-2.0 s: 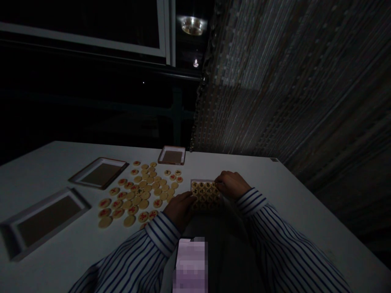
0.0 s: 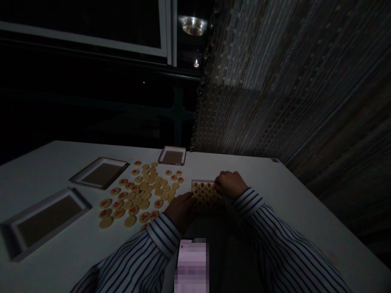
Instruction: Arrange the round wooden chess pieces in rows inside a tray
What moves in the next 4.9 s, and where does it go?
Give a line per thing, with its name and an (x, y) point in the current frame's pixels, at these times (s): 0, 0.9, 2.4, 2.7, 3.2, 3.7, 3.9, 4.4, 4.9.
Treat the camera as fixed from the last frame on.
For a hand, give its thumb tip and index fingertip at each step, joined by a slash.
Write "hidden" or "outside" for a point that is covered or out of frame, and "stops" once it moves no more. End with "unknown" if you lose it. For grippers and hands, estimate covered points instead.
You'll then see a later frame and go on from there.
right hand: (216, 185)/(218, 184) (219, 191)/(220, 188) (220, 186)/(218, 183) (220, 185)/(218, 184) (219, 184)/(219, 184) (219, 184)/(220, 185) (219, 185)/(219, 185) (219, 185)/(218, 183) (224, 190)/(222, 185)

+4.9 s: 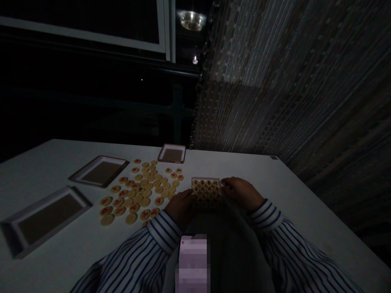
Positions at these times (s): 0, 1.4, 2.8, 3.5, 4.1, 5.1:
left hand: (193, 208)/(197, 196) (189, 208)/(196, 194) (159, 198)/(161, 195) (162, 221)/(164, 206) (163, 219)/(165, 207) (164, 216)/(165, 206)
right hand: (224, 187)/(221, 182) (223, 209)/(219, 193) (201, 188)/(197, 187) (177, 207)/(177, 207) stops

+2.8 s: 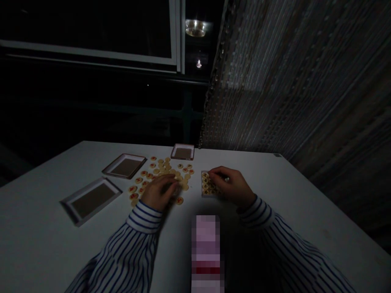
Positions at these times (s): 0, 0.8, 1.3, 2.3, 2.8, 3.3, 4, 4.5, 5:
round wooden chess piece with red character: (180, 200) (180, 200) (180, 200) (179, 199) (180, 195) (184, 194) (202, 188) (216, 182) hidden
left hand: (177, 184)/(178, 183) (178, 206)/(179, 194) (179, 204)/(180, 195) (180, 202)/(180, 194) (180, 198)/(181, 190) (186, 198)/(186, 189) (203, 191)/(203, 184) (217, 186)/(217, 178) (219, 190)/(220, 184)
right hand: (211, 175)/(208, 175) (191, 194)/(190, 194) (191, 195)/(190, 195) (191, 195)/(189, 195) (191, 194)/(190, 193) (199, 185)/(196, 183) (222, 185)/(218, 181) (230, 182)/(226, 180) (225, 189)/(223, 187)

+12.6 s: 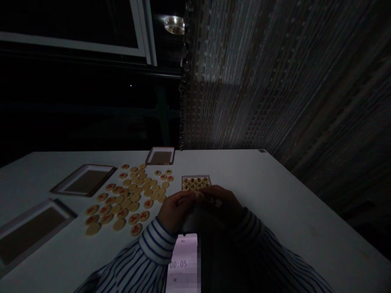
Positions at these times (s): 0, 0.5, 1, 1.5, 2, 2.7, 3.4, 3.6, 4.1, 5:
round wooden chess piece with red character: (199, 195) (209, 189) (212, 190) (211, 194) stops
left hand: (196, 196)/(196, 196) (184, 194)/(184, 190) (185, 198)/(185, 191) stops
right hand: (202, 201)/(198, 194) (211, 194)/(208, 184) (213, 194)/(211, 187) (213, 198)/(211, 192) stops

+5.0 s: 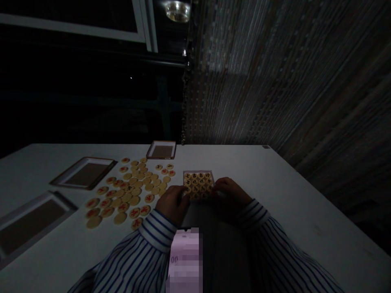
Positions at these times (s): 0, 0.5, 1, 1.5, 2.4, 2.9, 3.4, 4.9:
left hand: (187, 194)/(187, 189) (187, 194)/(186, 188) (187, 194)/(187, 188) (187, 194)/(186, 189) (186, 194)/(187, 188) (180, 185)/(180, 184) (149, 181)/(150, 180) (135, 231)/(135, 216)
right hand: (215, 196)/(213, 191) (215, 196)/(213, 190) (215, 196)/(213, 191) (215, 197)/(213, 191) (219, 190)/(217, 185) (230, 176)/(227, 176) (227, 178)/(225, 177) (150, 204)/(148, 205)

